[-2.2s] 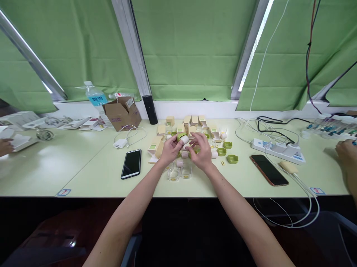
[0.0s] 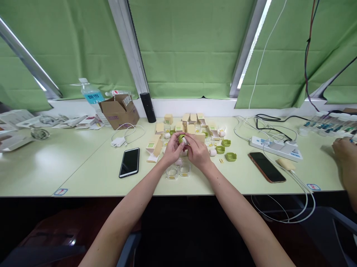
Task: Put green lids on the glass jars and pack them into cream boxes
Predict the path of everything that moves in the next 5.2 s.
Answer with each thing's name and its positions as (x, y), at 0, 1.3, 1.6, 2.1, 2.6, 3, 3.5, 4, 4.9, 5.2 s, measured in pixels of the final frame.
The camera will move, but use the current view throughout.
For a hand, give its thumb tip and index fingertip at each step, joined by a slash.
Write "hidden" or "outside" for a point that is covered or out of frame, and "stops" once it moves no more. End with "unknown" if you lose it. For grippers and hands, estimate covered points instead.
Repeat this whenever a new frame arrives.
green lid: (181, 138) (182, 137) (182, 137) (182, 137) (176, 133) (176, 133) (177, 133) (184, 139) (190, 138) (191, 136)
small white cylinder: (184, 141) (183, 140) (184, 140) (183, 139) (180, 134) (180, 134) (182, 134) (188, 141) hidden hidden
clear glass jar: (184, 171) (184, 171) (184, 171) (184, 171) (184, 171) (189, 163) (190, 136) (191, 142) stops
left hand: (185, 142)/(185, 134) (186, 144)/(188, 136) (185, 142)/(187, 138) (180, 139)/(187, 137) (179, 139)/(179, 129) (180, 140)/(178, 128) (182, 140)/(179, 129) (188, 147)/(187, 135) (184, 143)/(182, 130) (189, 147)/(186, 137)
right hand: (187, 144)/(182, 137) (188, 144)/(183, 134) (187, 144)/(182, 137) (188, 144)/(183, 133) (187, 169)/(188, 156) (190, 166)/(189, 157) (190, 138)/(192, 134) (191, 140)/(192, 138) (195, 139)/(195, 134) (194, 140)/(194, 132)

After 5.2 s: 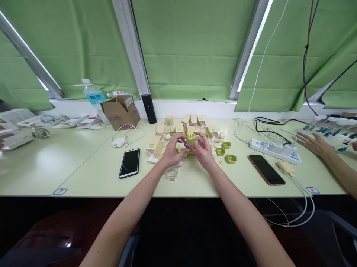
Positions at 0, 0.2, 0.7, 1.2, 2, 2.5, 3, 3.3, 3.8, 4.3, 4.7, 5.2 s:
green lid: (191, 138) (190, 139) (190, 140) (200, 155) (201, 165) (201, 165) (201, 165) (200, 164) (213, 153) (198, 153) (199, 154) (195, 157)
clear glass jar: (191, 143) (190, 144) (190, 145) (200, 159) (201, 169) (201, 169) (201, 169) (200, 169) (208, 156) (194, 156) (195, 157) hidden
cream box: (200, 141) (200, 141) (200, 141) (200, 141) (200, 141) (198, 149) (184, 143) (186, 146) (194, 156) (195, 162) stops
left hand: (189, 149)/(186, 139) (189, 148)/(187, 139) (187, 148)/(187, 139) (188, 152)/(189, 141) (183, 145)/(185, 140) (187, 151)/(190, 134) (190, 151)/(180, 127) (190, 149)/(184, 129) (193, 163)/(196, 154) (192, 162)/(193, 158) (190, 157)/(195, 153) (192, 159)/(198, 147)
right hand: (194, 142)/(195, 134) (192, 142)/(193, 136) (190, 145)/(193, 137) (199, 160)/(203, 155) (204, 143)/(202, 143) (202, 136)/(206, 138) (199, 143)/(195, 138) (202, 172)/(197, 159) (210, 160)/(209, 150) (197, 161)/(195, 149) (201, 162)/(196, 149) (199, 155)/(196, 157)

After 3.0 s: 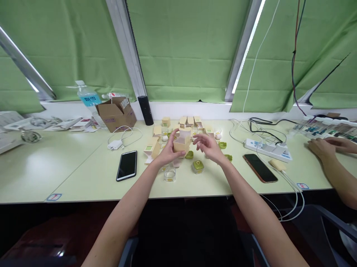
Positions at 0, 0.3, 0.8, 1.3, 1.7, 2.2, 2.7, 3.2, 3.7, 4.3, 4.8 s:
green lid: (198, 165) (198, 164) (210, 153) (195, 154) (196, 155) (192, 157) (191, 159) (191, 159) hidden hidden hidden
clear glass jar: (198, 169) (197, 169) (205, 156) (191, 156) (192, 157) hidden hidden hidden hidden hidden hidden
cream box: (181, 144) (184, 147) (192, 157) (192, 163) stops
left hand: (187, 152)/(177, 128) (187, 150)/(181, 130) (190, 164)/(193, 154) (190, 163)/(190, 158) (187, 157)/(192, 153) (190, 159)/(195, 148) (189, 159)/(194, 148) (187, 155)/(192, 150) (189, 157)/(189, 149) (186, 157)/(188, 156) (185, 157)/(185, 160)
right hand: (196, 144)/(192, 139) (200, 172)/(195, 160) (207, 160)/(205, 150) (195, 161)/(192, 150) (198, 162)/(193, 150) (196, 155)/(193, 157) (195, 154)/(193, 156) (197, 153)/(198, 143) (193, 157)/(193, 146) (196, 155)/(196, 157) (196, 160)/(196, 163)

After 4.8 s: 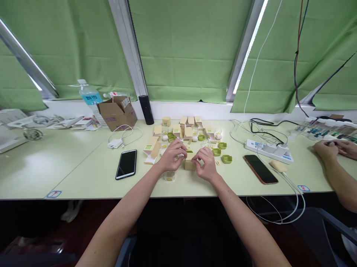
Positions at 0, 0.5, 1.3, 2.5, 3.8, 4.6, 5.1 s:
cream box: (190, 164) (190, 163) (194, 162) (171, 116) (174, 122) stops
clear glass jar: (169, 177) (169, 177) (169, 177) (169, 177) (169, 177) (169, 177) (178, 170)
left hand: (184, 157)/(185, 160) (182, 156)/(185, 159) (180, 151)/(185, 154) (176, 119)/(176, 112) (158, 152)/(162, 147) (165, 178)/(168, 165) (161, 171)/(165, 164)
right hand: (196, 160)/(195, 163) (193, 162)/(194, 165) (200, 166)/(195, 154) (208, 166)/(208, 156) (196, 170)/(195, 172) (194, 171)/(193, 171) (186, 173)/(183, 173)

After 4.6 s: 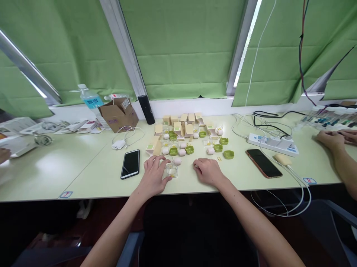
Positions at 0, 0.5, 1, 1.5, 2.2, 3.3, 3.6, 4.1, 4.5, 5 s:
clear glass jar: (172, 171) (180, 167) (200, 154) (199, 157) (199, 157) (199, 157) (199, 157) (199, 157) hidden hidden
green lid: (190, 150) (190, 150) (190, 150) (188, 150) (179, 134) (175, 133) (174, 134) (178, 138) (180, 140) (181, 141)
left hand: (169, 175)/(170, 163) (163, 170)/(167, 162) (170, 141)/(173, 138) (172, 142)/(174, 140) (177, 137)/(178, 132) (175, 137)/(174, 130) (174, 137)/(173, 129) (176, 138)/(181, 133) (180, 145)/(183, 134) (182, 149)/(184, 137)
right hand: (196, 168)/(195, 167) (188, 170)/(185, 170) (207, 154)/(203, 153) (192, 149)/(190, 151) (184, 136)/(181, 140) (191, 145)/(189, 142) (193, 144)/(190, 141) (189, 135)/(188, 135) (185, 140)/(182, 140) (186, 141)/(183, 143)

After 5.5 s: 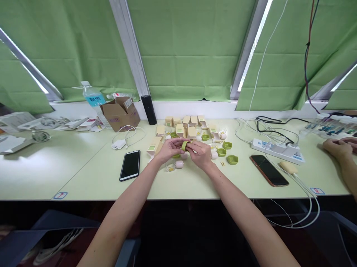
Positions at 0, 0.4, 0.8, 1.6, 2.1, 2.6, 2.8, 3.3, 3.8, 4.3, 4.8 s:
green lid: (184, 145) (184, 140) (186, 141) (185, 142) (183, 143) (183, 145) (183, 145) (183, 145) (181, 140) (179, 136) (178, 135)
left hand: (186, 154)/(189, 141) (184, 148)/(184, 136) (186, 147)/(181, 133) (183, 140)/(180, 144) (181, 141)/(186, 139) (181, 143)/(186, 141) (180, 143)/(184, 141) (180, 143)/(184, 142) (178, 140)/(183, 137) (176, 136)/(180, 132) (175, 136)/(179, 132)
right hand: (187, 145)/(184, 147) (188, 146)/(186, 141) (188, 146)/(186, 136) (187, 146)/(186, 137) (185, 148)/(185, 143) (184, 150)/(179, 146) (183, 149)/(178, 146) (183, 149)/(179, 147) (185, 150)/(182, 142) (205, 161)/(202, 152) (218, 154)/(213, 150)

